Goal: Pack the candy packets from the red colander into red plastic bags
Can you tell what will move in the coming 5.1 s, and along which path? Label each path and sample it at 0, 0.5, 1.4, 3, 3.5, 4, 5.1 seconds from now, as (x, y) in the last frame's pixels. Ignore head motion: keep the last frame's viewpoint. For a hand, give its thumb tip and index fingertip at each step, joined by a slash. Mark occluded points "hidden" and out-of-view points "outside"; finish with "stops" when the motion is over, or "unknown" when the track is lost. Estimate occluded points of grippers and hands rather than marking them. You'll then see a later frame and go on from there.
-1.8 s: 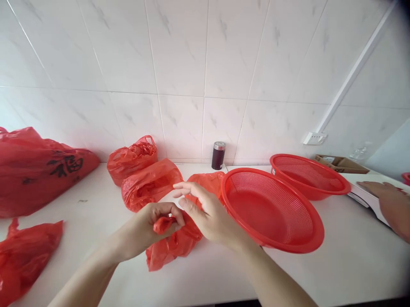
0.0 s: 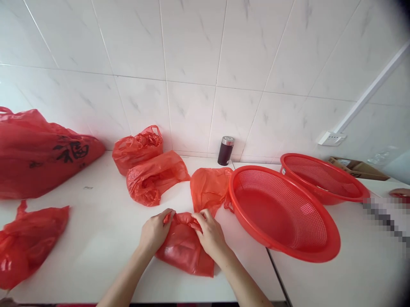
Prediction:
red plastic bag: (184, 246) (184, 243) (142, 253) (18, 244) (28, 248) (6, 227) hidden
red plastic colander: (284, 212) (284, 212) (284, 212) (284, 212) (284, 212) (284, 212) (329, 212)
left hand: (172, 214)/(174, 217) (167, 211)/(171, 208) (122, 208)/(115, 227) (26, 204)/(38, 213) (29, 225)/(19, 230) (99, 199)/(97, 190) (257, 217)/(251, 211)
right hand: (199, 226)/(191, 218) (198, 227)/(197, 225) (188, 242)/(190, 252) (194, 235)/(192, 236) (194, 234)/(191, 236) (198, 233)/(189, 233) unknown

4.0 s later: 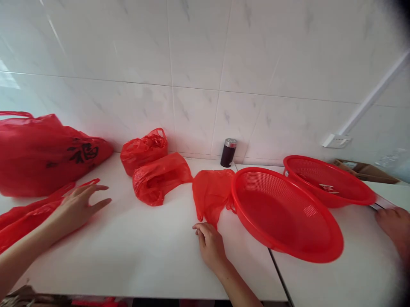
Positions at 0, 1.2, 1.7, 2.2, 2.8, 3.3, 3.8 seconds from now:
red plastic bag: (213, 193) (213, 193) (213, 193) (210, 191) (205, 188) (214, 171) (212, 165)
red plastic colander: (328, 181) hidden (337, 155) (286, 192) (303, 179) (336, 204) (290, 241)
red plastic colander: (286, 213) (350, 212) (393, 195) stops
bunch of candy packets: (327, 188) hidden (344, 165) (308, 207) (310, 192) (332, 210) (306, 252)
left hand: (109, 197)/(107, 189) (259, 216)/(253, 212) (255, 221)/(257, 203) (223, 213)/(222, 203) (236, 212)/(235, 197) (223, 159)/(220, 159) (203, 151)/(201, 153)

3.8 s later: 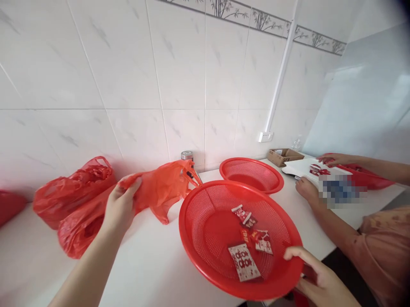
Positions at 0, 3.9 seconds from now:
red plastic bag: (161, 187) (174, 295)
red plastic colander: (240, 237) (219, 217)
bunch of candy packets: (249, 242) (203, 204)
left hand: (141, 178)/(141, 179) outside/(145, 262)
right hand: (286, 270)/(281, 261) (200, 217)/(193, 194)

